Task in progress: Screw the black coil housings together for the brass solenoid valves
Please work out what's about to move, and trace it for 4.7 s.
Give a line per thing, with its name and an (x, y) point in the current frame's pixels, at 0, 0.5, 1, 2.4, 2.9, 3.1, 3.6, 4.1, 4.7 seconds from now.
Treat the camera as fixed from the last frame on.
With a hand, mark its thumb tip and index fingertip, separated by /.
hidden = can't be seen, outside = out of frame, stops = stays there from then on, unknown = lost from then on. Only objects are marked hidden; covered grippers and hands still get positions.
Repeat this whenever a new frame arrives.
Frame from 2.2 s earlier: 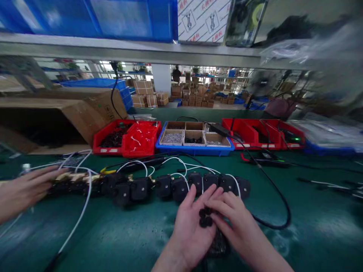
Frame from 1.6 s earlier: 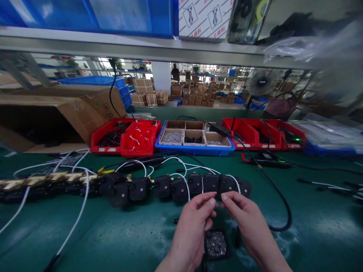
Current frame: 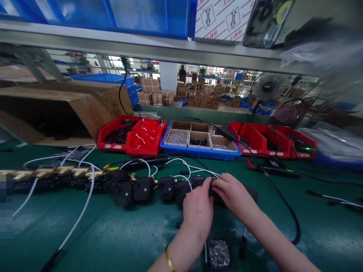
left hand: (209, 199)/(210, 179) (210, 200)/(210, 180) (210, 199)/(211, 179) (212, 188)/(211, 182) (211, 190)/(209, 176) (210, 186)/(213, 187) (212, 190)/(238, 193) (238, 211)/(244, 213) (224, 198)/(225, 179)
right hand: (212, 188)/(213, 187) (208, 186)/(211, 185) (208, 184)/(211, 183) (216, 180)/(218, 176) (218, 178)/(220, 174) (241, 181)/(236, 178) (238, 221)/(231, 212) (241, 218)/(233, 218) (237, 193)/(232, 190)

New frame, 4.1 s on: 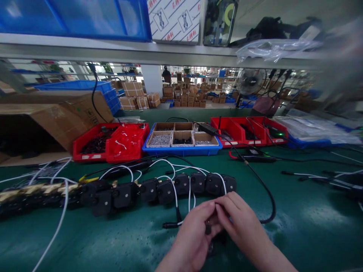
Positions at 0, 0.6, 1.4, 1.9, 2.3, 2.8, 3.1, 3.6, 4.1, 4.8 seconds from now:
black solenoid coil housing with white cable: (229, 184) (229, 184) (229, 184) (229, 184) (229, 184) (229, 184) (229, 184) (229, 184) (229, 184) (227, 172)
small round black cap: hidden hidden hidden (199, 195) (224, 206) (237, 203) (237, 201) (238, 202) (225, 180) hidden
left hand: (214, 200)/(220, 201) (205, 191)/(205, 173) (204, 186)/(210, 181) (195, 177)/(206, 178) (209, 185)/(230, 187) (236, 199)/(235, 207) (240, 197)/(236, 210) (237, 194)/(236, 208) (222, 185)/(221, 180) (226, 185)/(224, 181)
right hand: (218, 207)/(213, 208) (216, 184)/(212, 182) (205, 177)/(209, 176) (241, 191)/(237, 191) (228, 213)/(224, 207) (239, 209)/(237, 204) (240, 208)/(236, 202) (241, 207)/(236, 204) (227, 184)/(227, 183) (224, 180)/(226, 178)

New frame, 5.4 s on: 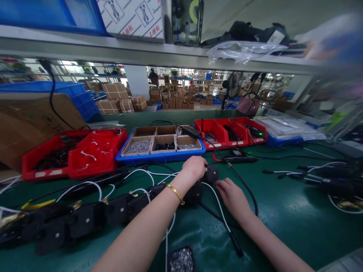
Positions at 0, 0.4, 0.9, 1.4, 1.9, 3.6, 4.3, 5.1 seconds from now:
small black tray of screws: (181, 261) (181, 261) (181, 261) (181, 261) (181, 261) (181, 261) (181, 261) (177, 269)
small round black cap: hidden hidden (229, 178) (222, 176) hidden hidden hidden hidden
left hand: (209, 169)/(207, 165) (209, 167)/(207, 163) (210, 170)/(208, 167) (210, 175)/(213, 172) (208, 173)/(212, 173) (205, 150)/(210, 157) (163, 201)/(181, 204) outside/(179, 245)
right hand: (214, 189)/(215, 184) (208, 186)/(209, 184) (231, 177)/(224, 174) (223, 178)/(220, 175) (211, 178)/(211, 175) (232, 171)/(231, 169) (213, 186)/(214, 190) (183, 264)/(185, 259)

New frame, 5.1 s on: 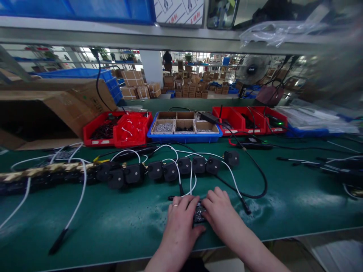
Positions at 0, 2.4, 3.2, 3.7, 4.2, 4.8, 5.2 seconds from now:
small black tray of screws: (199, 212) (218, 196) (240, 186) (242, 181) stops
left hand: (198, 227)/(200, 199) (237, 204)/(227, 186) (238, 174)/(228, 163) (239, 171)/(225, 158) stops
right hand: (203, 210)/(204, 208) (224, 195)/(223, 193) (235, 158)/(236, 160) (233, 154)/(234, 157) stops

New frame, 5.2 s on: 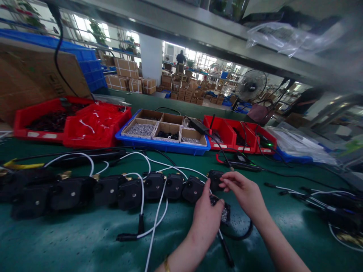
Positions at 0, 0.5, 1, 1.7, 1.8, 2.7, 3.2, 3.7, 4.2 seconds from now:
small black tray of screws: (224, 212) (224, 211) (223, 213) (225, 217) (226, 219) hidden hidden (177, 221) hidden
left hand: (223, 201)/(209, 180) (222, 201)/(210, 180) (221, 201)/(210, 179) (218, 195)/(211, 184) (214, 192)/(213, 186) (185, 206)/(194, 201) (177, 204)/(187, 198) (182, 214)/(183, 194) (186, 198)/(187, 184)
right hand: (222, 179)/(221, 178) (218, 178)/(220, 177) (216, 177)/(217, 174) (227, 176)/(227, 172) (229, 190)/(228, 190) (190, 239)/(187, 246) (181, 239)/(178, 243) (193, 203)/(195, 206) (192, 193)/(196, 193)

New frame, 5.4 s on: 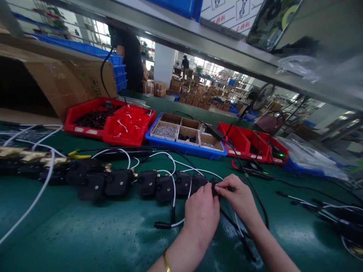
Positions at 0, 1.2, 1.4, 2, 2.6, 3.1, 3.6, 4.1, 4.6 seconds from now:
left hand: (213, 196)/(214, 188) (214, 197)/(214, 188) (213, 197)/(214, 188) (213, 197)/(214, 188) (212, 195)/(212, 191) (194, 205)/(200, 216) (196, 208)/(203, 217) (212, 210)/(209, 192) (215, 202)/(211, 184)
right hand: (216, 185)/(220, 186) (214, 181)/(216, 181) (215, 183)/(218, 183) (215, 182)/(218, 182) (226, 183)/(226, 178) (220, 210)/(223, 214) (206, 214)/(209, 216) (226, 200)/(223, 198) (219, 186)/(222, 187)

